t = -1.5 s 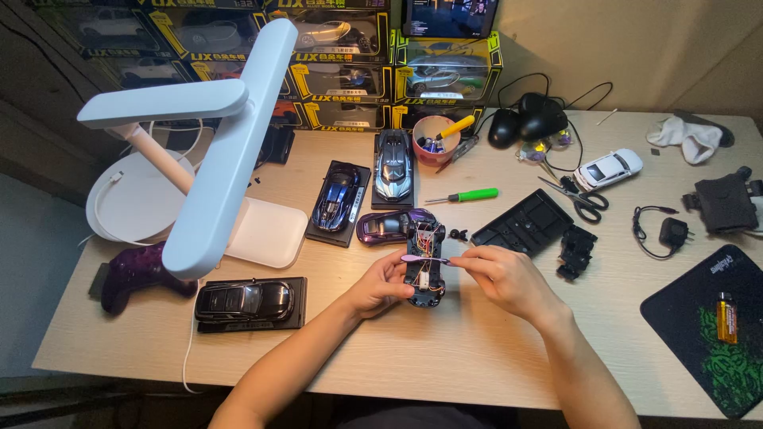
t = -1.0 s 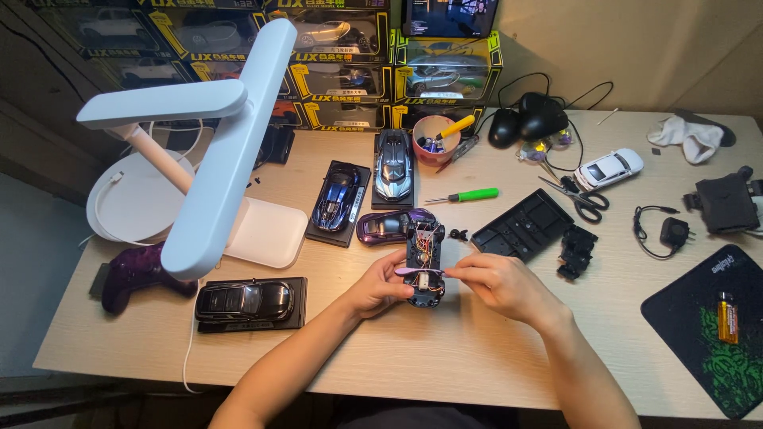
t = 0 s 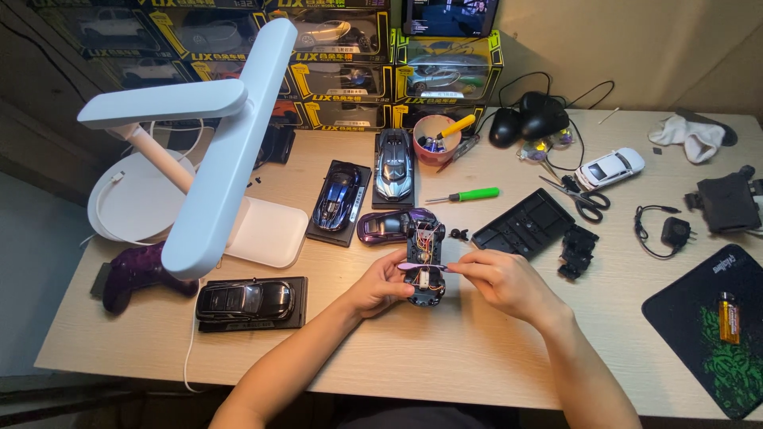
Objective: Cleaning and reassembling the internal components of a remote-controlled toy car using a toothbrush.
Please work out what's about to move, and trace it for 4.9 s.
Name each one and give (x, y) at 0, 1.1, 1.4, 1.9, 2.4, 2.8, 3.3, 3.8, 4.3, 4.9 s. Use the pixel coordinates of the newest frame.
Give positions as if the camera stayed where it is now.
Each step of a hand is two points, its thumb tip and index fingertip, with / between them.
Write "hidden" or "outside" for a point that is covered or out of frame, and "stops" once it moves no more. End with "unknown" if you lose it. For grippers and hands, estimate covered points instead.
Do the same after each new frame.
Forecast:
purple and black toothbrush: (446, 267) (445, 268) (445, 267) (444, 269) (447, 262) (447, 264) (445, 268) (446, 266) (449, 259) (465, 251)
right hand: (465, 272)/(455, 276) (465, 273)/(455, 275) (466, 273)/(455, 276) (464, 274)/(455, 278) (466, 269)/(457, 271) (465, 269)/(455, 271) (464, 271)/(453, 274) (464, 270)/(454, 273) (468, 266)/(458, 268) (483, 257)/(472, 255)

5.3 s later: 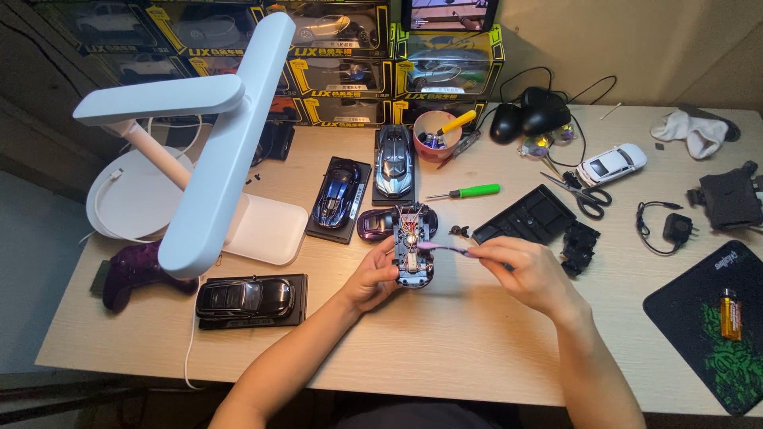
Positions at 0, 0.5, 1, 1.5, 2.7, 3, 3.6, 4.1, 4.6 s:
toy car chassis with exposed wires: (412, 247) (415, 249) (417, 251) (417, 251) (418, 252) (419, 252) (422, 257) (429, 265) (426, 263)
purple and black toothbrush: (465, 251) (468, 244) (468, 250) (469, 244) (472, 237) (473, 234) (464, 238) (464, 232) (481, 227)
left hand: (402, 272)/(413, 231) (406, 276)/(415, 232) (406, 279)/(418, 236) (407, 278)/(419, 236) (410, 283)/(419, 237) (411, 285)/(420, 236) (416, 292)/(425, 240) (421, 303)/(432, 250) (416, 300)/(430, 249)
right hand: (480, 259)/(470, 256) (482, 254)/(472, 249) (482, 258)/(471, 253) (483, 254)/(472, 248) (487, 247)/(478, 242) (487, 244)/(475, 236) (476, 249)/(467, 245) (477, 242)/(466, 235) (498, 236)/(486, 226)

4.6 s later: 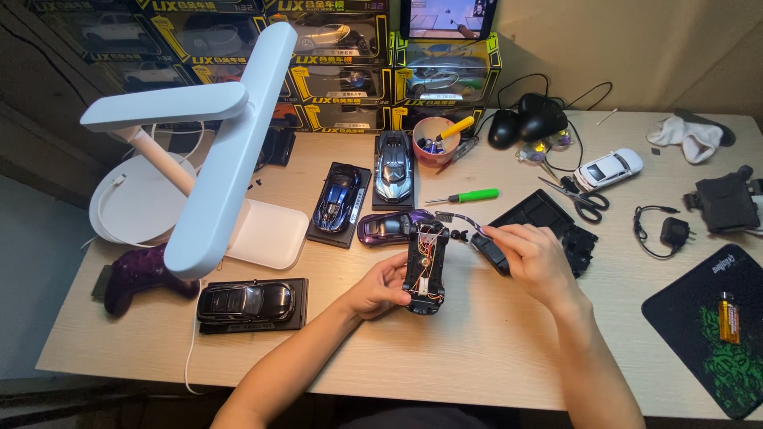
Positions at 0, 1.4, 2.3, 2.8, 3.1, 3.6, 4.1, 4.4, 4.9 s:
right hand: (497, 240)/(484, 230) (489, 245)/(471, 233) (496, 241)/(479, 232) (492, 245)/(475, 234) stops

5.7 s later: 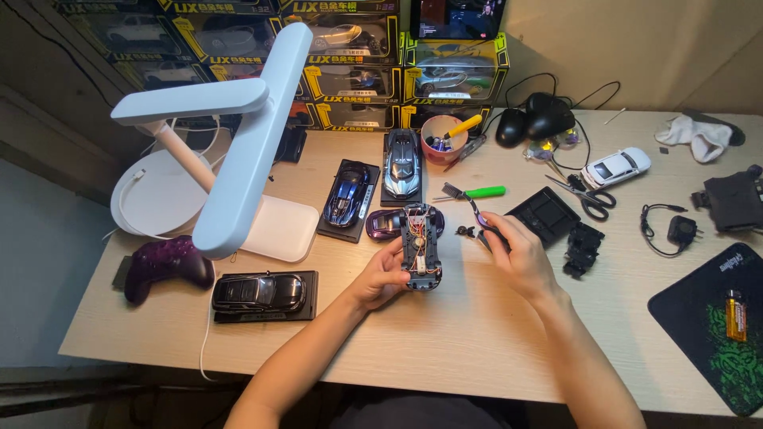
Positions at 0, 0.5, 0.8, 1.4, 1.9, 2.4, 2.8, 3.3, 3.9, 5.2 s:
toy car chassis with exposed wires: (420, 247) (417, 249) (417, 251) (418, 251) (415, 247) (416, 247) (416, 246) (415, 247) (415, 245) (406, 236)
purple and black toothbrush: (480, 219) (475, 233) (469, 236) (467, 240) (459, 260) (456, 264) (459, 261) stops
left hand: (415, 280)/(421, 235) (403, 263)/(419, 233) (402, 262)/(419, 232) (402, 261)/(420, 232) (406, 264)/(415, 230) (411, 270)/(416, 232) (414, 269)/(417, 231) (414, 270)/(416, 229) (410, 266)/(414, 230) (409, 263)/(406, 223)
right hand: (486, 232)/(481, 213) (485, 245)/(478, 233) (478, 250)/(473, 237) (478, 251)/(471, 240) (471, 264)/(460, 258) (467, 268)/(455, 262) (470, 266)/(458, 261) stops

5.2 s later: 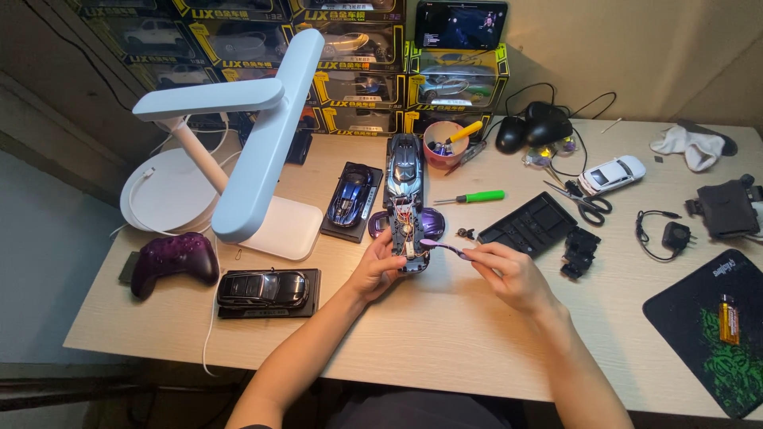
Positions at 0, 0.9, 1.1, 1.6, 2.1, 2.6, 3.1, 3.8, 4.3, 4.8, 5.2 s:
toy car chassis with exposed wires: (408, 234) (408, 235) (409, 236) (410, 238) (410, 237) (414, 240) (415, 243) (420, 247) (424, 277) (431, 276) (431, 275)
purple and black toothbrush: (463, 254) (461, 259) (460, 259) (459, 263) (462, 258) (468, 252) (469, 244) (495, 227) (499, 228) (487, 235) (482, 236)
left hand: (411, 260)/(408, 221) (409, 260)/(407, 223) (409, 261)/(408, 223) (410, 261)/(408, 223) (411, 263)/(410, 223) (414, 268)/(413, 227) (413, 270)/(418, 228) (414, 270)/(424, 235) (435, 310)/(430, 255) (435, 316)/(425, 257) (422, 296)/(420, 261)
right hand: (474, 262)/(461, 255) (474, 265)/(462, 260) (473, 265)/(461, 260) (471, 268)/(460, 262) (474, 264)/(462, 260) (476, 259)/(469, 246) (481, 254)/(472, 247) (507, 240)/(502, 230) (509, 239)/(505, 230) (499, 246)/(493, 237) (494, 249)/(488, 239)

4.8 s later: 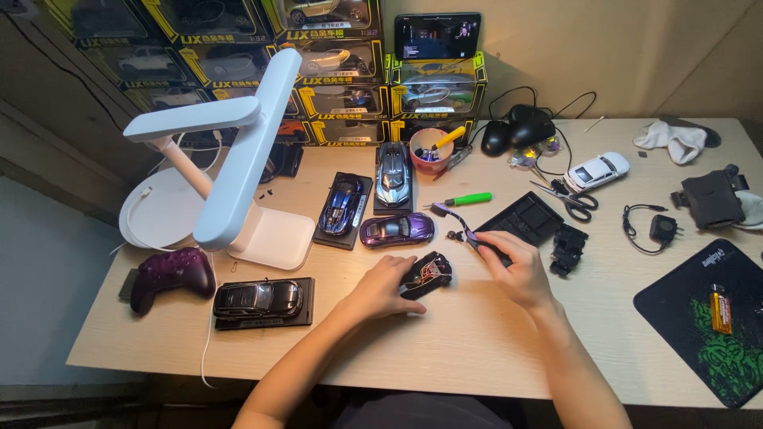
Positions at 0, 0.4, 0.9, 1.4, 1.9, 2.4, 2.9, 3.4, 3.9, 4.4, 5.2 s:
purple and black toothbrush: (470, 235) (465, 236) (466, 235) (471, 233) (448, 249) (427, 265) stops
purple toy car body shell: (397, 230) (397, 230) (404, 228) (404, 226) (372, 232) (381, 241) (389, 245) (381, 245) stops
left hand: (424, 317)/(414, 260) (413, 299)/(410, 264) (405, 251)/(401, 216) (409, 246)/(399, 212) (367, 217)/(381, 225) (381, 228)/(391, 234) (385, 236)/(392, 243) (377, 230)/(384, 241) stops
right hand: (481, 245)/(475, 236) (476, 247)/(470, 239) (476, 246)/(470, 238) (481, 243)/(475, 234) (459, 256)/(454, 251) (445, 271)/(436, 269) stops

